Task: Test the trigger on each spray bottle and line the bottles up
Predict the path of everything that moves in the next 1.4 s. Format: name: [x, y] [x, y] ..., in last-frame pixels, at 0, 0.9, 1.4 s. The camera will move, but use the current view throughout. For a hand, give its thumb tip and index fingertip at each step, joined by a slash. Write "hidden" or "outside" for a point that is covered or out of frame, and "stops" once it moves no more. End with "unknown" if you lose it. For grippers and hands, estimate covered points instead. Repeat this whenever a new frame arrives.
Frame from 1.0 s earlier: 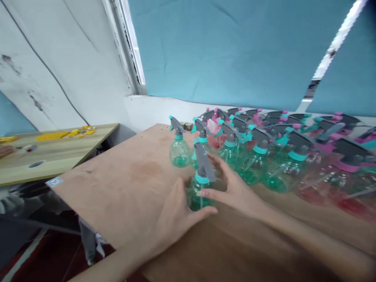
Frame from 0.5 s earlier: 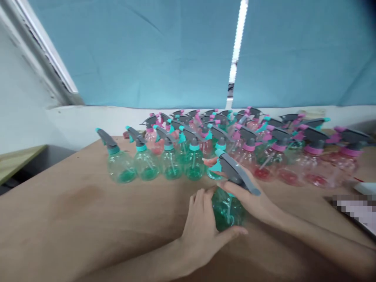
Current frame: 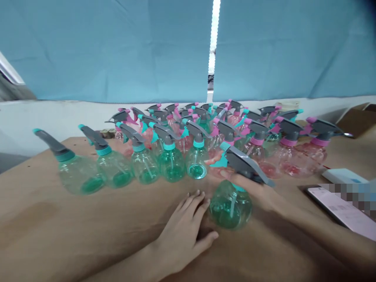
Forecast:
right hand: [221, 172]/[220, 178] [221, 173]/[213, 167] [220, 177]/[211, 155]

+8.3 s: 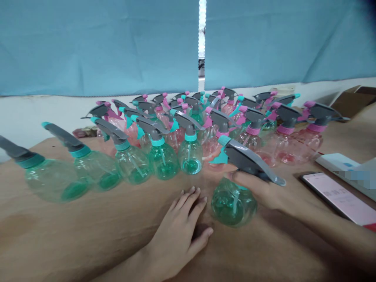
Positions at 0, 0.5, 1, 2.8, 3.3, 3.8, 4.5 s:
green spray bottle: [236, 190] [235, 191] [235, 190] [233, 199] [147, 233] outside [0, 199]
green spray bottle: [47, 173] [47, 173] [47, 173] [47, 173] [47, 173] [47, 173] [46, 184]
left hand: [209, 230]/[208, 200] [210, 231]/[208, 201] [209, 230]/[208, 200] [208, 234]/[207, 200] [152, 260]/[149, 216] [44, 275]/[31, 234] [21, 198]/[1, 187]
right hand: [227, 174]/[217, 169] [222, 171]/[209, 159] [222, 171]/[210, 160] [217, 172]/[210, 161] [117, 209]/[115, 190] outside outside/[6, 138]

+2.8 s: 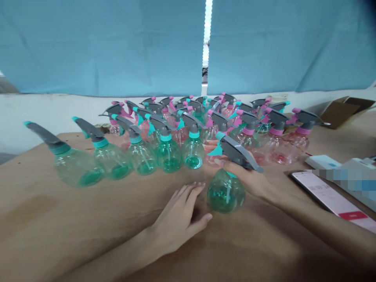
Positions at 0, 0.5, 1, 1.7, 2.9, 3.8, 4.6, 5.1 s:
green spray bottle: [228, 182] [160, 203] [42, 234] [31, 180] [36, 169] stops
green spray bottle: [72, 161] [72, 161] [72, 161] [70, 170] [109, 206] [216, 186] [223, 183] [221, 181]
left hand: [207, 215]/[207, 188] [162, 228]/[158, 196] [78, 234]/[66, 204] [47, 180]/[30, 171] [115, 239]/[97, 201] [224, 220]/[205, 178] [199, 206]/[197, 183] [201, 206]/[200, 186]
right hand: [216, 162]/[210, 153] [139, 182]/[136, 170] outside/[19, 204] [31, 148]/[45, 128] [55, 199]/[59, 170] [201, 163]/[198, 157] [209, 158]/[212, 166] [207, 161]/[199, 149]

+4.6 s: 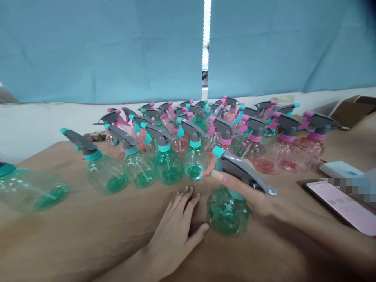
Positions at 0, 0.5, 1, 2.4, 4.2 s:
right hand: [214, 175]/[217, 184] [211, 177]/[201, 162] [211, 177]/[203, 168] [212, 174]/[218, 181] [213, 176]/[208, 170]

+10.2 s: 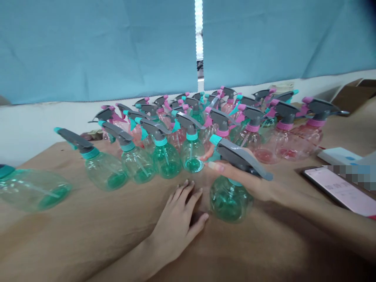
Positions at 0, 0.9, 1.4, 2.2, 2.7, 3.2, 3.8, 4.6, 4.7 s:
green spray bottle: [233, 187] [139, 241] [59, 237] [61, 187] [62, 178] stops
green spray bottle: [100, 164] [100, 164] [100, 164] [101, 171] [94, 178] [104, 215] [191, 205] [226, 189] [227, 189]
left hand: [204, 215]/[203, 192] [170, 264]/[149, 216] [70, 257]/[48, 230] [71, 199]/[53, 187] [66, 198]/[40, 184] [115, 251]/[96, 209] [204, 244]/[183, 190] [224, 233]/[209, 181] [225, 231]/[209, 183]
right hand: [211, 168]/[212, 168] [93, 244]/[101, 207] [57, 246]/[78, 196] [78, 153]/[95, 147] [65, 159]/[88, 150] [38, 205]/[69, 179] [173, 224]/[168, 169] [207, 166]/[205, 165] [209, 166]/[208, 167]

